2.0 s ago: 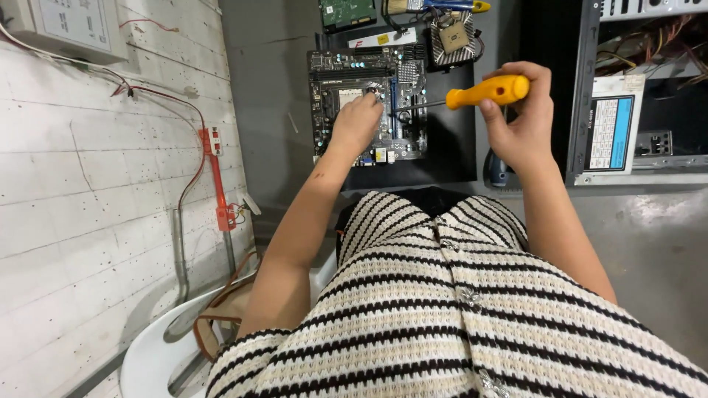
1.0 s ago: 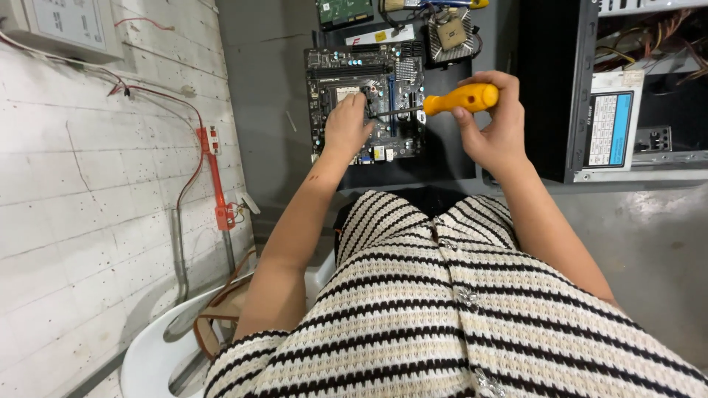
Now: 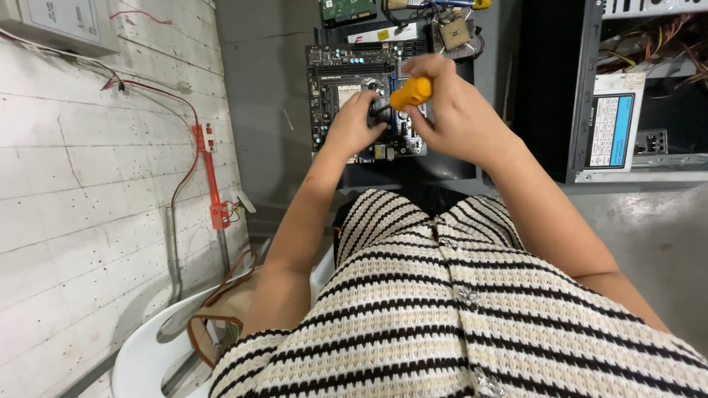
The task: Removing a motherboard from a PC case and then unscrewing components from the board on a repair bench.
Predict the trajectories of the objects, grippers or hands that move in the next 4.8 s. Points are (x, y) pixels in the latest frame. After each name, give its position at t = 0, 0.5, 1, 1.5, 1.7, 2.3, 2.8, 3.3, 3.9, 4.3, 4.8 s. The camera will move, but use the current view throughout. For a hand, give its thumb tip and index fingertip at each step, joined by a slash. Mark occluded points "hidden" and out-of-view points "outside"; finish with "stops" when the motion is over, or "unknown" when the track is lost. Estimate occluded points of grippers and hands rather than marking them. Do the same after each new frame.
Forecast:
yellow-handled screwdriver: (407, 95) (403, 83) (395, 85) (417, 80) (483, 61) (592, 72) (580, 87) (579, 89) (454, 86) (437, 92) (423, 103)
left hand: (388, 125)/(379, 98) (404, 103)/(395, 85) (411, 99)/(395, 90) (402, 110)/(397, 78) (369, 112)/(370, 109) (375, 110)/(383, 107) (377, 116)/(378, 88) (369, 113)/(377, 107) (379, 119)/(368, 111) stops
right hand: (408, 107)/(418, 75) (394, 109)/(412, 52) (380, 107)/(404, 65) (412, 93)/(419, 51) (492, 56)/(512, 20) (622, 62)/(647, 37) (612, 82)/(630, 61) (604, 87)/(625, 64) (465, 89)/(488, 59) (441, 99)/(463, 67) (426, 113)/(441, 83)

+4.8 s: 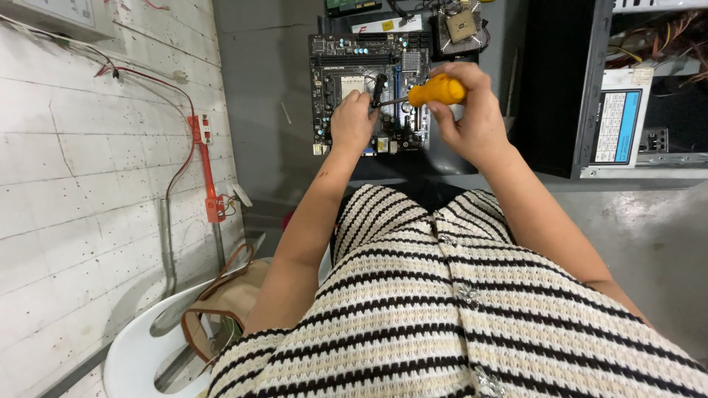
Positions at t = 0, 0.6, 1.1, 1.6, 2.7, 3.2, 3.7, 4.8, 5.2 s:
yellow-handled screwdriver: (429, 93) (440, 94) (474, 96) (482, 96) (437, 94) (459, 91) (499, 88) (603, 78) (604, 80)
left hand: (377, 111)/(369, 104) (364, 109)/(377, 108) (378, 106)/(385, 104) (382, 104)/(383, 98) (379, 110)/(373, 95) (362, 108)/(376, 103) (381, 94)/(380, 94) (373, 61)/(388, 48) (436, 93)/(444, 93)
right hand: (432, 103)/(448, 73) (443, 104)/(462, 70) (481, 105)/(506, 74) (486, 101)/(520, 69) (443, 103)/(464, 72) (467, 101)/(492, 68) (516, 93)/(545, 67) (633, 72)/(664, 46) (627, 73)/(659, 49)

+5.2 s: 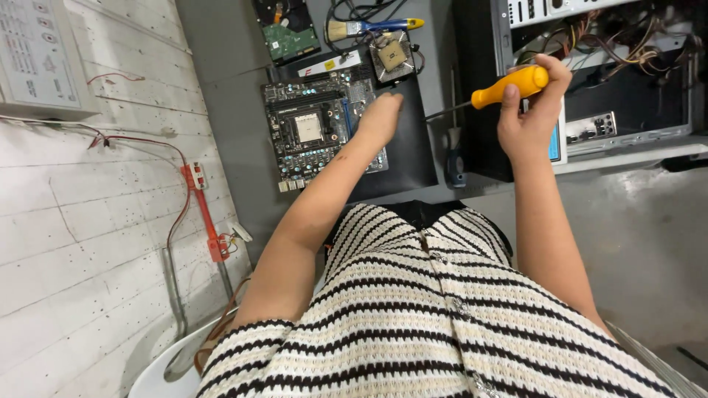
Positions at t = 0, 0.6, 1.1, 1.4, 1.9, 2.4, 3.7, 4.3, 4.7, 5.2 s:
yellow-handled screwdriver: (497, 93) (499, 91) (503, 86) (505, 85) (505, 85) (505, 80) (506, 85) stops
left hand: (386, 114)/(394, 113) (422, 99)/(426, 97) (428, 88)/(427, 85) (407, 83)/(392, 44) (409, 80)/(397, 49) (406, 31)/(409, 23) outside (423, 76)/(423, 71) (412, 83)/(422, 80) (424, 76)/(426, 79)

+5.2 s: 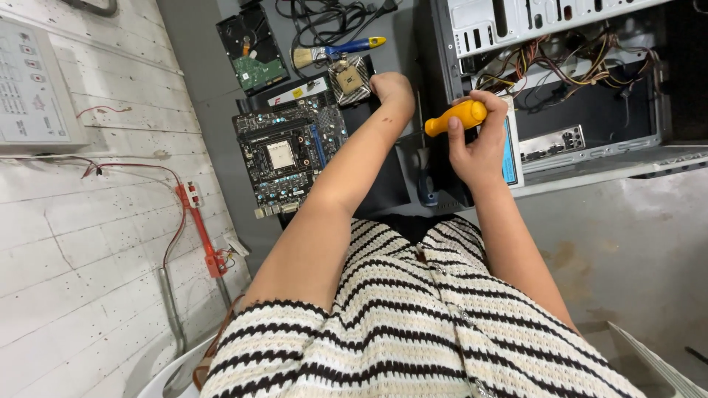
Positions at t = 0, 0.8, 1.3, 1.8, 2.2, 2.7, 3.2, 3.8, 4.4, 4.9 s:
yellow-handled screwdriver: (448, 119) (450, 120) (448, 117) (449, 118) (447, 117) (444, 119) (435, 124) (429, 126) (432, 125) (438, 127)
black motherboard: (295, 153) (295, 153) (295, 153) (295, 153) (295, 153) (295, 153) (295, 153) (279, 160) (271, 165) (271, 165)
left hand: (394, 95)/(397, 97) (382, 17)/(389, 24) (377, 70)/(383, 65) (383, 37)/(386, 44) (404, 57)/(408, 56) (407, 62)/(407, 63) (243, 96)/(243, 101) (231, 158)/(238, 160) (329, 111)/(321, 78) (346, 109)/(341, 63)

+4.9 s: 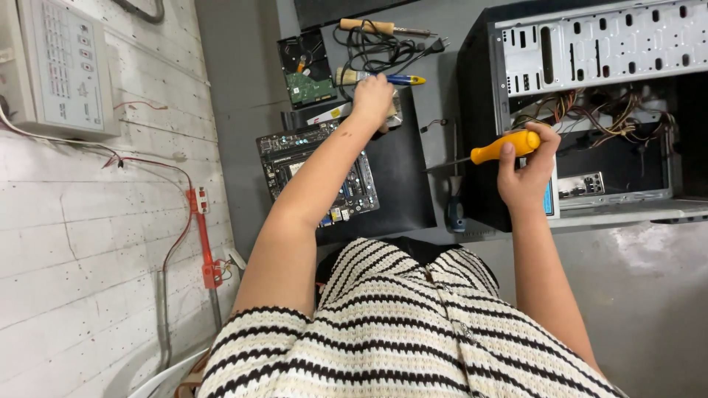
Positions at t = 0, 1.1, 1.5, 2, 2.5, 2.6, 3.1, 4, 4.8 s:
yellow-handled screwdriver: (493, 150) (491, 147) (491, 149) (452, 175) (345, 186) (363, 189) (508, 182) (326, 179) (242, 168)
black plastic cooler bracket: hidden hidden hidden hidden hidden hidden (350, 161) (332, 170) (332, 170)
left hand: (383, 132)/(385, 91) (403, 97)/(405, 90) (410, 69)/(417, 69) (275, 186)/(280, 176) (320, 185)/(305, 158) (328, 178)/(314, 144) (378, 166)/(360, 136) (271, 177)/(266, 171) (275, 172)/(278, 170)
right hand: (509, 144)/(529, 127) (506, 136)/(526, 122) (507, 141)/(523, 125) (472, 174)/(491, 155) (358, 192)/(371, 170) (378, 196)/(392, 174) (544, 185)/(563, 176) (344, 184)/(361, 157) (249, 169)/(239, 152)

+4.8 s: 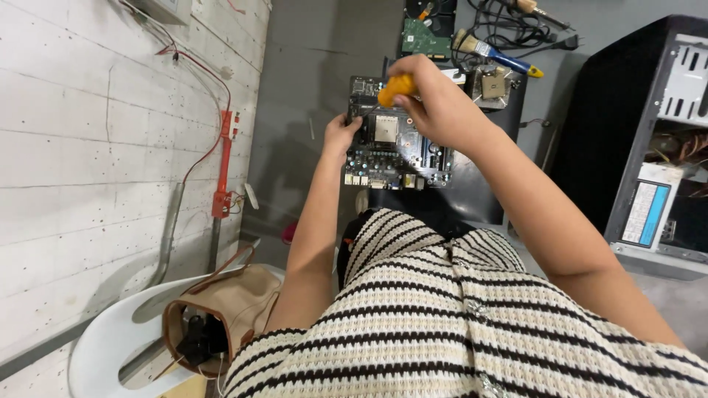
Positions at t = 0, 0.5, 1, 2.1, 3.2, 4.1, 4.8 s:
yellow-handled screwdriver: (391, 93) (376, 79) (360, 97) (386, 79) (369, 75) (380, 83) (372, 85)
left hand: (361, 117)/(360, 116) (361, 117)/(360, 116) (363, 115)/(354, 113) (368, 118)/(355, 90) (371, 97)/(373, 68) (380, 97)/(377, 78) (372, 106)/(367, 87)
right hand: (399, 96)/(397, 73) (370, 89)/(383, 65) (349, 106)/(355, 89) (371, 75)/(387, 59) (387, 82)/(366, 25) (365, 100)/(384, 35) (365, 103)/(380, 65)

